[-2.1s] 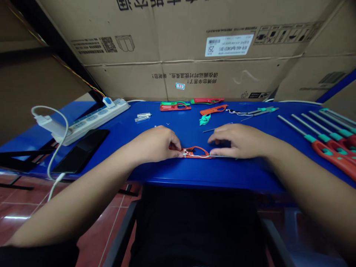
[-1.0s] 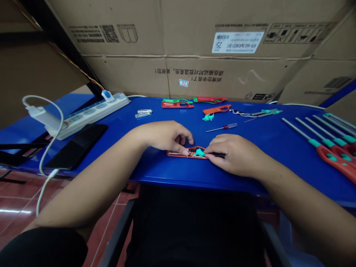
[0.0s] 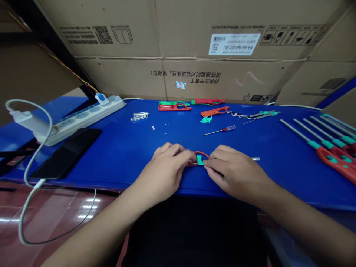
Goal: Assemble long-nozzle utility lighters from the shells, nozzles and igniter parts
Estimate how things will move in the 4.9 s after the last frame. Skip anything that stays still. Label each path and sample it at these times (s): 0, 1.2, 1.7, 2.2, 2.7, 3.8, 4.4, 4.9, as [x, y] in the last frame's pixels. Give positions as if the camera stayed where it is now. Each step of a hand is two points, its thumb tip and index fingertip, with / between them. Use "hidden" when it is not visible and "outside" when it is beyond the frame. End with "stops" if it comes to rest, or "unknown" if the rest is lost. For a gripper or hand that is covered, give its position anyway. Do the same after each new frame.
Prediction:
open red lighter shell with metal nozzle: [200, 160] [198, 160] [202, 165] [202, 168] stops
teal plastic trigger: [200, 159] [198, 158] [213, 154] [203, 162] [201, 166] stops
left hand: [185, 162]/[194, 162] [188, 163]/[197, 160] [180, 171]/[205, 171] [180, 175]/[204, 174] [179, 173]/[204, 173] [183, 171]/[200, 172] [189, 171]/[201, 169] [188, 171]/[201, 169]
right hand: [208, 166]/[204, 169] [207, 161]/[205, 165] [222, 158]/[220, 161] [213, 165]/[211, 170] [210, 171]/[214, 178] [207, 171]/[211, 179] [209, 171]/[212, 177] [205, 169]/[198, 172]

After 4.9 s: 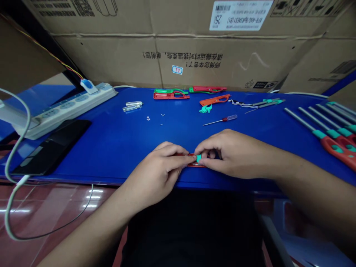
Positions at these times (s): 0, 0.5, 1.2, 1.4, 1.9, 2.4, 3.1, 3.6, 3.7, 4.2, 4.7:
left hand: [185, 164]/[199, 162] [183, 165]/[201, 161] [184, 163]/[202, 158] [182, 165]/[202, 165] [179, 168]/[203, 168] [178, 168]/[202, 169] [185, 165]/[201, 156] [185, 165]/[191, 150] [184, 166]/[189, 150] [186, 167]/[190, 163] [182, 168]/[184, 164]
right hand: [203, 161]/[196, 164] [207, 161]/[201, 159] [208, 161]/[205, 167] [205, 161]/[207, 165] [209, 165]/[208, 172] [206, 166]/[209, 172] [204, 165]/[205, 165] [207, 162]/[209, 170] [206, 162]/[206, 170] [205, 161]/[205, 169] [205, 162]/[204, 166]

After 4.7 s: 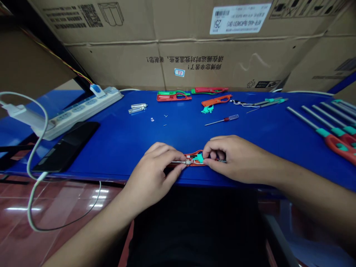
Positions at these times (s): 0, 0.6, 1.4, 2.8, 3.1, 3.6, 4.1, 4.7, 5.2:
open red lighter shell with metal nozzle: [199, 159] [196, 159] [198, 160] [196, 164] stops
right hand: [207, 160]/[206, 164] [198, 160]/[187, 162] [200, 164]/[188, 163] [196, 166]/[193, 169] [196, 163]/[190, 168] [196, 165]/[191, 168] [192, 161]/[191, 162] [202, 159]/[197, 162] [201, 162]/[194, 162]

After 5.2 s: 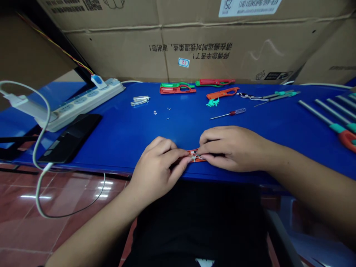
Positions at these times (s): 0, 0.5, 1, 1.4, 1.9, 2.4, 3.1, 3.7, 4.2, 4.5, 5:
open red lighter shell with metal nozzle: [199, 156] [201, 157] [200, 155] [199, 155] [211, 155] [208, 155] [207, 156] [218, 154] stops
left hand: [189, 160]/[190, 154] [187, 162]/[189, 154] [179, 162]/[186, 149] [178, 167]/[181, 158] [207, 166]/[209, 134] [207, 163]/[212, 148] [206, 162]/[210, 150] [205, 159]/[219, 147] [205, 158]/[218, 147] [205, 158]/[215, 152] [201, 163]/[212, 135]
right hand: [206, 157]/[198, 156] [207, 163]/[197, 158] [210, 163]/[198, 159] [210, 162]/[198, 158] [216, 165]/[219, 157] [216, 160]/[213, 161] [215, 159]/[210, 161] [190, 237]/[191, 242] [219, 209]/[214, 210] [257, 164]/[257, 165] [248, 160]/[240, 154]

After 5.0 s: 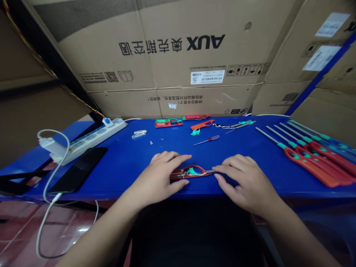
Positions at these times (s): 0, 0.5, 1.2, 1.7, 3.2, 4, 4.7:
open red lighter shell with metal nozzle: [199, 173] [196, 173] [194, 173] [196, 173] [193, 172] [193, 171] [188, 172]
left hand: [187, 181]/[193, 159] [179, 180]/[183, 178] [176, 179]/[179, 161] [155, 162]/[160, 161] [178, 179]/[182, 176] [179, 177]/[185, 175] [178, 175]/[184, 171]
right hand: [219, 175]/[214, 171] [202, 180]/[195, 174] [204, 180]/[198, 173] [241, 184]/[238, 186] [198, 175]/[193, 172] [198, 175]/[195, 175] [190, 171]/[185, 171]

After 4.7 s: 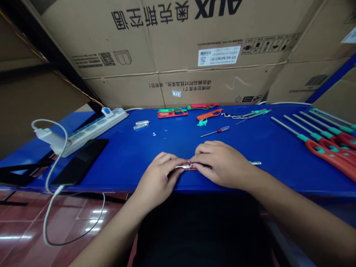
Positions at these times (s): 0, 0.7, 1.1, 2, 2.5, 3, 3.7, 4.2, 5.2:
right hand: [197, 165]/[191, 164] [193, 166]/[194, 167] [196, 165]/[190, 168] [194, 165]/[190, 169] [194, 169]/[192, 169] [196, 166]/[193, 169] [196, 167]/[190, 168] [198, 166]/[192, 172] [196, 170]/[195, 172]

